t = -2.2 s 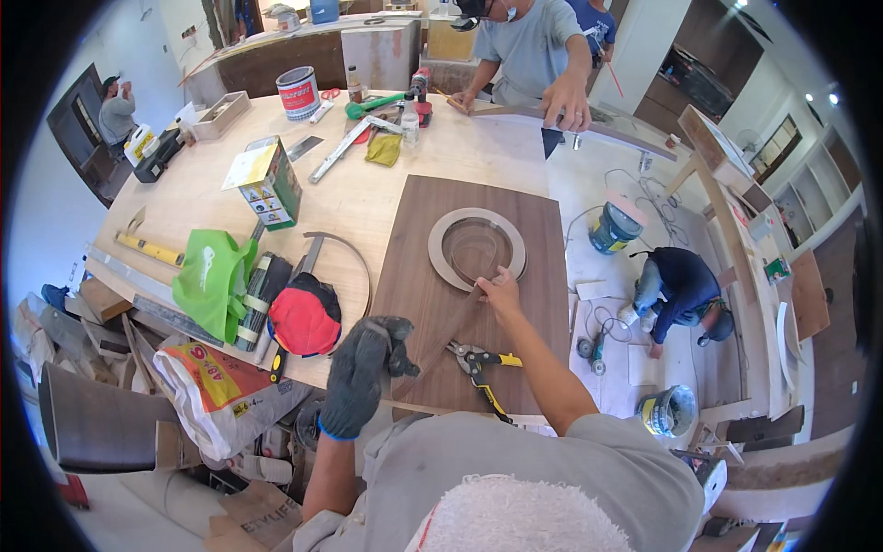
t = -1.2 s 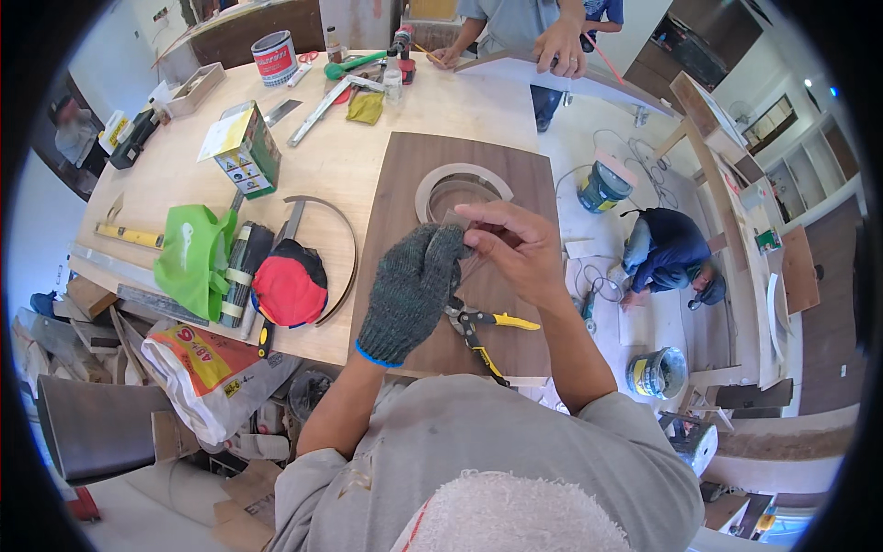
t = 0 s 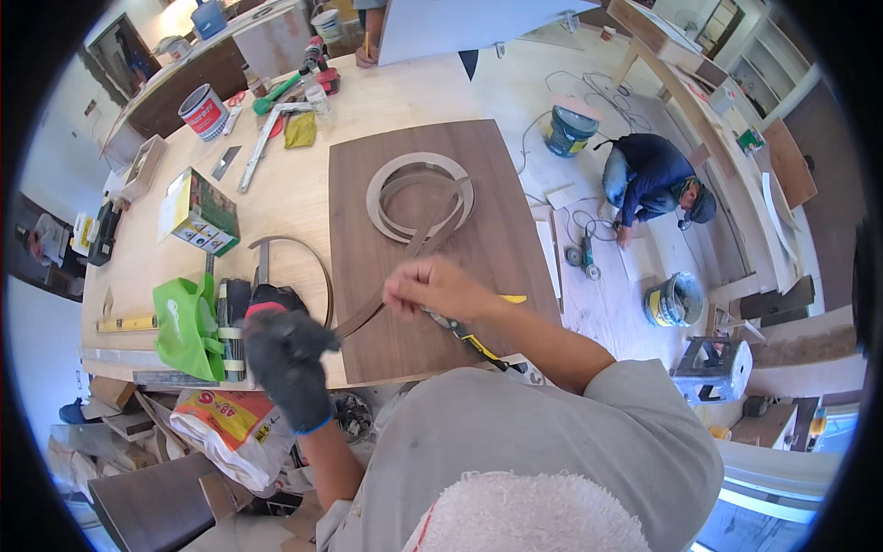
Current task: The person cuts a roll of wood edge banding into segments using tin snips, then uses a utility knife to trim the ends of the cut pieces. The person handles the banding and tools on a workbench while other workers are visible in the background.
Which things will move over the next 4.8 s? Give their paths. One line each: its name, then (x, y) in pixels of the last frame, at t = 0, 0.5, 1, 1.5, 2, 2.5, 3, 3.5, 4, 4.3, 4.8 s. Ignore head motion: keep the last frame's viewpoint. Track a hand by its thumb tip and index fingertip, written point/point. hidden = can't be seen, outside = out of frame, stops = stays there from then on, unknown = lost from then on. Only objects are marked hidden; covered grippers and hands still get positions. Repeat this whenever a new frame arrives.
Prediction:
long brown edge banding strip: (373, 306) (325, 324) (279, 376) (315, 398) (330, 396) (295, 431) (300, 394) (336, 386) (308, 395) (285, 413) (346, 350)
left hand: (263, 320)/(286, 323) (190, 457)/(218, 452) (213, 544)/(234, 544) outside (280, 542)/(295, 537) outside outside (290, 544)/(300, 535) outside outside (280, 353)/(298, 348)
right hand: (391, 290)/(386, 302) (360, 256)/(341, 257) (316, 218)/(303, 231) (317, 260)/(310, 267) (347, 232)/(346, 243) (358, 206)/(352, 217) (335, 219)/(328, 235) (348, 244)/(341, 260) (360, 191)/(350, 205) (364, 170)/(354, 187) (334, 210)/(329, 233)

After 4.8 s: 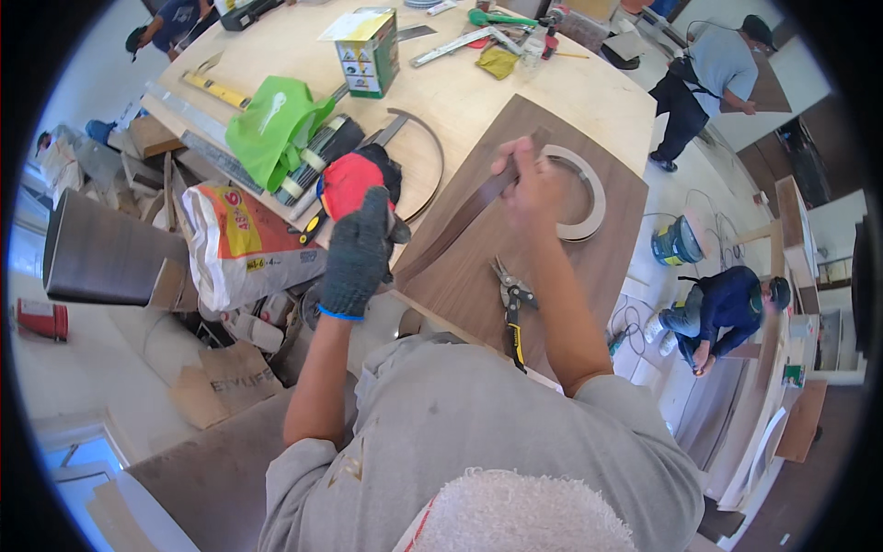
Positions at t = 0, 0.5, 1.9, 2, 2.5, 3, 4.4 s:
yellow and black tin snips: (513, 304) (513, 304) (513, 304) (513, 304) (513, 304) (517, 311) (468, 275)
long brown edge banding strip: (435, 251) (461, 242) (424, 279) (423, 278) (421, 283) (400, 285) (396, 278)
left hand: (381, 204)/(390, 215) (449, 209)/(440, 215) (425, 295)/(408, 268) (424, 292)/(405, 283) (417, 274)/(415, 287) (407, 261)/(403, 274) (414, 267)/(405, 283)
right hand: (524, 141)/(500, 153) (538, 151)/(517, 160) (433, 246)/(418, 253) (430, 250)/(416, 258) (437, 268)/(434, 260) (516, 345)/(529, 296) (510, 304)/(476, 282)

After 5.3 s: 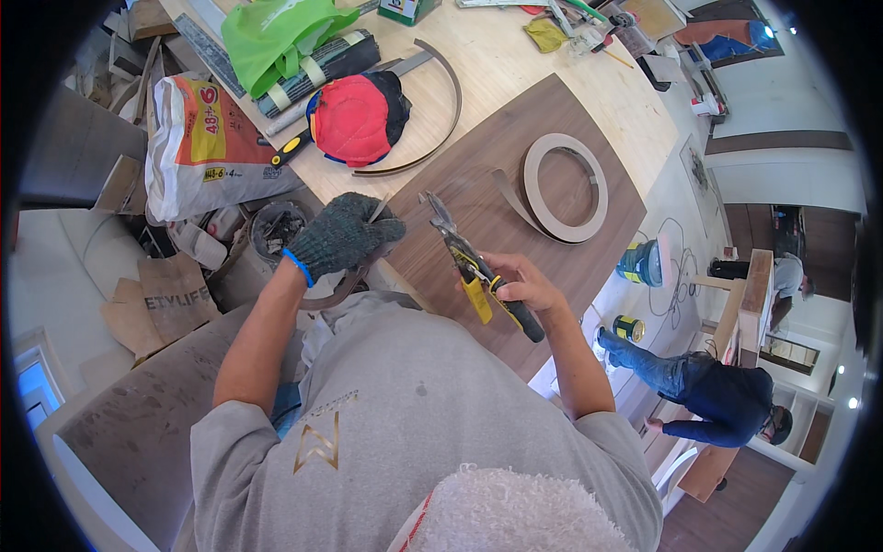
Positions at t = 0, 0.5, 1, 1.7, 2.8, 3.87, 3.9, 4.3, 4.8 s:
yellow and black tin snips: (472, 264) (467, 267) (451, 292) (479, 82) (483, 54) (454, 98) (450, 97) (452, 120) (460, 135)
long brown edge banding strip: (373, 235) (372, 235) (358, 249) (275, 204) (377, 110) (374, 81) (372, 80) (359, 69) (374, 84)
left hand: (397, 227)/(380, 242) (397, 228)/(380, 243) (382, 242)/(371, 246) (272, 191)/(268, 196) (369, 117)/(371, 122) (411, 154)/(436, 84) (407, 155)/(433, 84) (397, 181)/(433, 117) (412, 202)/(442, 138)
right hand: (499, 298)/(460, 257) (488, 305)/(460, 253) (469, 316)/(448, 273) (464, 79)/(481, 81) (503, 76)/(498, 61) (503, 177)/(475, 115) (501, 178)/(470, 115) (493, 213)/(446, 138) (480, 232)/(453, 151)

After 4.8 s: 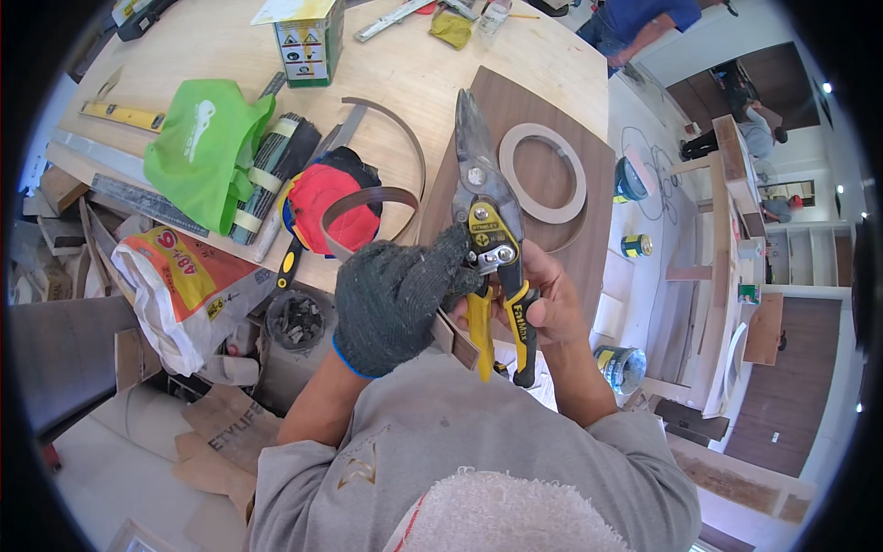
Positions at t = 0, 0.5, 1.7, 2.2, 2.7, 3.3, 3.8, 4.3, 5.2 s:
roll of wood edge banding: (542, 172) (542, 172) (542, 172) (539, 170) (494, 40) (181, 2) (260, 39) (253, 46) (253, 46)
yellow and black tin snips: (488, 237) (450, 179) (411, 90) stops
long brown edge banding strip: (367, 201) (362, 248) (505, 160) (494, 225) (292, 195) (147, 268) (185, 328) (178, 272) (517, 226)
left hand: (459, 295)/(463, 233) (377, 229)/(374, 208) (399, 173)/(397, 160) (378, 232)/(368, 222) (323, 198)/(319, 188) (186, 279)/(188, 273) (208, 333)/(209, 328) (205, 301)/(206, 294) (364, 232)/(382, 236)
right hand: (541, 314)/(473, 237) (453, 174)/(443, 157) (521, 242)/(528, 204) (495, 199)/(508, 187) (521, 29)/(512, 40) (163, 6)/(182, 2) (258, 67)/(265, 57) (246, 67)/(245, 48) (583, 215)/(579, 214)

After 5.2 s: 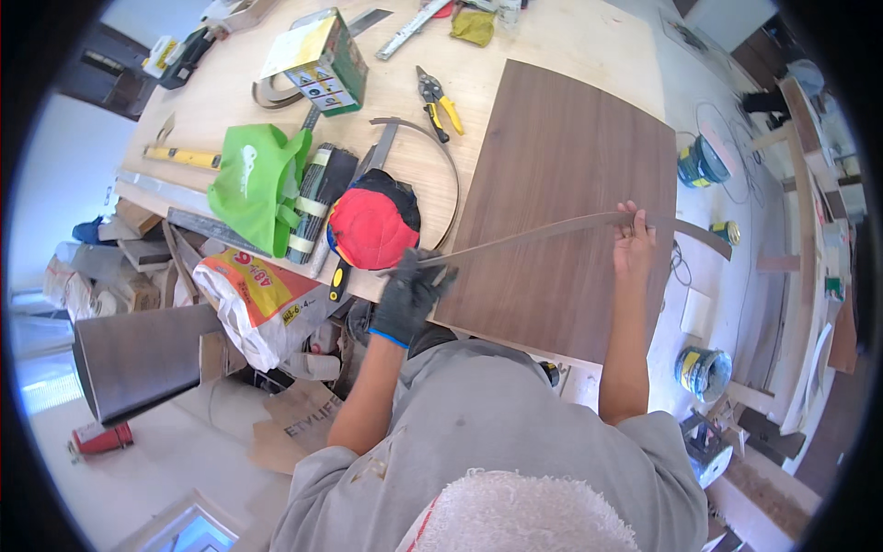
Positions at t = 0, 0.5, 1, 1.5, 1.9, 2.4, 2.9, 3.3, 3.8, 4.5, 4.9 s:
red and navy cap: (374, 221) (374, 221) (383, 218) (384, 206) (394, 150) (405, 175) stops
long metal file with black and yellow handle: (341, 276) (341, 276) (341, 276) (341, 276) (352, 248) (333, 218) (273, 223) (522, 304) (585, 370) (607, 368) (600, 373)
long brown edge banding strip: (555, 230) (519, 245) (537, 237) (552, 236) stops
curved brown edge banding strip: (454, 177) (454, 177) (454, 177) (454, 177) (454, 177) (454, 177) (454, 177) (454, 177) (454, 177) (542, 243) (573, 231)
curved brown edge banding strip: hidden hidden hidden hidden hidden hidden hidden hidden hidden (414, 170) (392, 148)
curved brown edge banding strip: hidden hidden hidden hidden hidden hidden hidden hidden hidden (413, 134) (384, 125)
left hand: (402, 249)/(421, 250) (428, 270)/(438, 268) (460, 289)/(454, 265) (384, 279)/(367, 259) (366, 277)/(353, 261) (334, 272)/(322, 260) (277, 309)/(267, 288) (415, 291)/(419, 256) (417, 208)/(402, 212) (400, 211)/(396, 216) (380, 204)/(377, 209)
right hand: (639, 209)/(635, 208) (606, 193)/(621, 183) (422, 242)/(382, 224) (406, 246)/(370, 208) (434, 176)/(412, 157) (432, 212)/(427, 179) (300, 265)/(244, 241) (508, 308)/(513, 287) (574, 343)/(578, 344) (588, 352)/(578, 365) (584, 351)/(564, 337)

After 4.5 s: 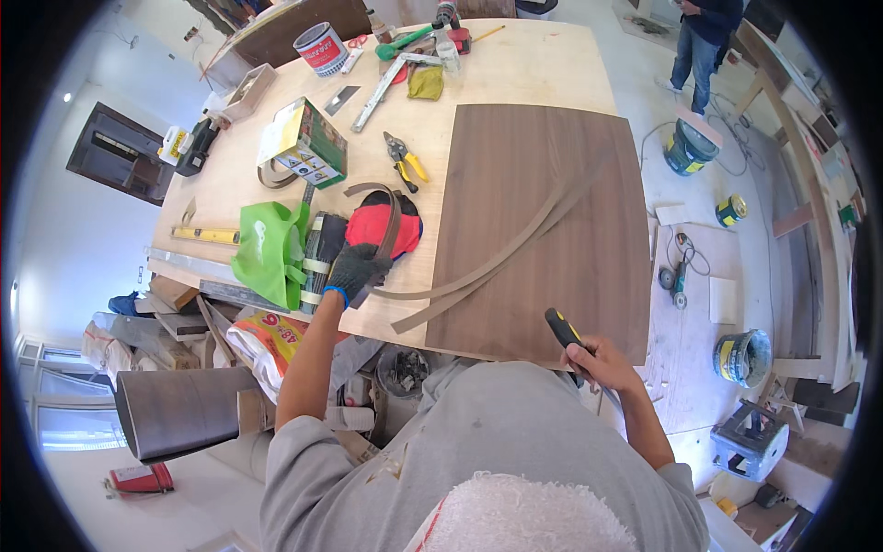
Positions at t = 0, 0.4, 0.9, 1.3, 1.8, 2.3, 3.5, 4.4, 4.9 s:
long metal file with black and yellow handle: (585, 359) (562, 364) (566, 355) (571, 364) (591, 316) (614, 335) (630, 372) (562, 330) (526, 319)
curved brown edge banding strip: (499, 257) (519, 208) stops
curved brown edge banding strip: (393, 221) (372, 206) (381, 191) (375, 167) (636, 270) (641, 298) (580, 309) (525, 224) (402, 243)
curved brown edge banding strip: (379, 190) (356, 188) (361, 187) (412, 233) (444, 251) stops
left hand: (387, 257)/(385, 262) (371, 254)/(370, 260) (370, 234)/(371, 238) (372, 205)/(377, 209) (537, 288)/(536, 287) (549, 319)/(539, 318) (503, 325)/(495, 331) (471, 227)/(480, 233) (399, 266)/(394, 263)
right hand: (566, 349)/(564, 365) (552, 345)/(540, 339) (556, 336)/(548, 325) (572, 340)/(559, 309) (560, 303)/(548, 260) (594, 312)/(583, 286) (638, 317)/(617, 310) (505, 322)/(504, 286) (505, 319)/(494, 286)

